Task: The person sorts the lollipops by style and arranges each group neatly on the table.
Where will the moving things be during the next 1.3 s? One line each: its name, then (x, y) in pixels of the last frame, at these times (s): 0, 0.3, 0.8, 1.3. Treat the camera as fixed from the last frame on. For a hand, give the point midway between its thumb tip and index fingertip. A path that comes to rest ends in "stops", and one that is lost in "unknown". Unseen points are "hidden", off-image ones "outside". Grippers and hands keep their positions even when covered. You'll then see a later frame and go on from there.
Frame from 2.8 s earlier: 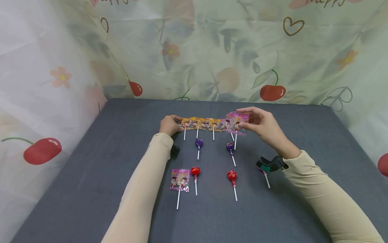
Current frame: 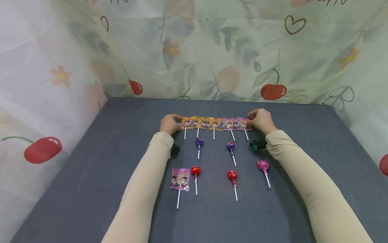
right hand: (245, 120) (245, 120) (242, 111) (209, 120)

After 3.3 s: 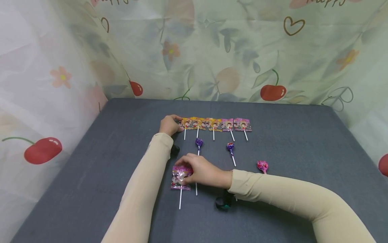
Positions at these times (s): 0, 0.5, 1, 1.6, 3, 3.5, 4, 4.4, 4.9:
flat lollipop in pink wrapper: (181, 180) (184, 177) (190, 173) (218, 140) (261, 123) (259, 125) stops
right hand: (179, 172) (181, 169) (188, 166) (218, 131) (260, 116) (257, 119) stops

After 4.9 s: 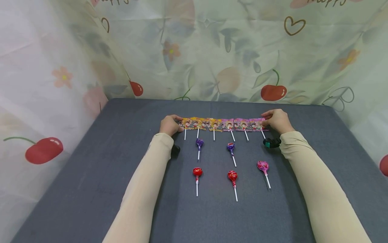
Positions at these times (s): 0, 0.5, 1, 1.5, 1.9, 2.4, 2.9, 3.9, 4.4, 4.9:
round purple lollipop: (199, 145) (199, 145) (199, 145) (199, 145) (199, 145) (200, 146) (203, 148) (206, 152) stops
left hand: (183, 125) (183, 124) (183, 124) (182, 122) (194, 125) (201, 141) (204, 144) (207, 149) stops
right hand: (259, 120) (259, 120) (259, 120) (259, 120) (260, 120) (259, 120) (259, 120) (259, 119) (242, 118) (226, 141)

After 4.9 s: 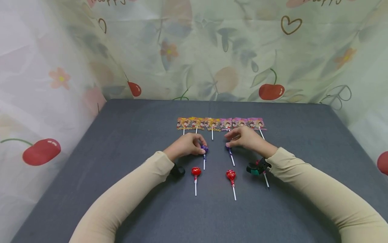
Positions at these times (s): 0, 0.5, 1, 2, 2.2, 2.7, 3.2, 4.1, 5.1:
round purple lollipop: (229, 148) (227, 147) (213, 150) stops
round red lollipop: (231, 178) (231, 178) (231, 178) (231, 178) (231, 178) (231, 178) (231, 178) (231, 177) (227, 157)
right hand: (225, 140) (223, 143) (210, 145) (208, 147) (208, 147) (208, 148) (210, 143) (223, 169) (224, 153)

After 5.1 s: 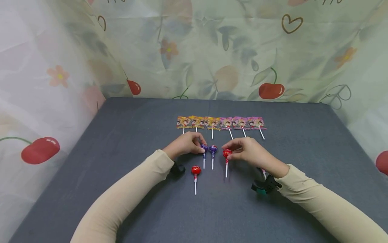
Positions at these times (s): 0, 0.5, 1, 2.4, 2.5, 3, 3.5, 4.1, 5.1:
round red lollipop: (227, 156) (221, 150) stops
round red lollipop: (196, 173) (196, 173) (196, 173) (196, 173) (196, 173) (196, 173) (201, 166) (228, 145) (228, 151)
right hand: (224, 152) (218, 146) (218, 147) (200, 162) (198, 164) (194, 168) (200, 161) (226, 142) (227, 147)

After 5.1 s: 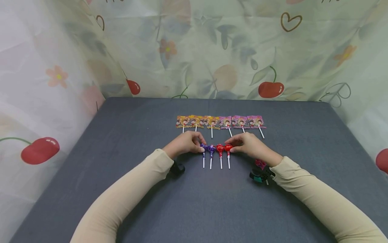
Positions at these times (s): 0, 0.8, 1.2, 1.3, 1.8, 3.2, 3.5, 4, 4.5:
round pink lollipop: (260, 164) (260, 164) (260, 164) (260, 164) (261, 165) (240, 143) (238, 147) stops
right hand: (226, 146) (226, 144) (237, 140) (240, 142) (252, 157) (235, 140) (233, 142) (231, 145) (231, 146)

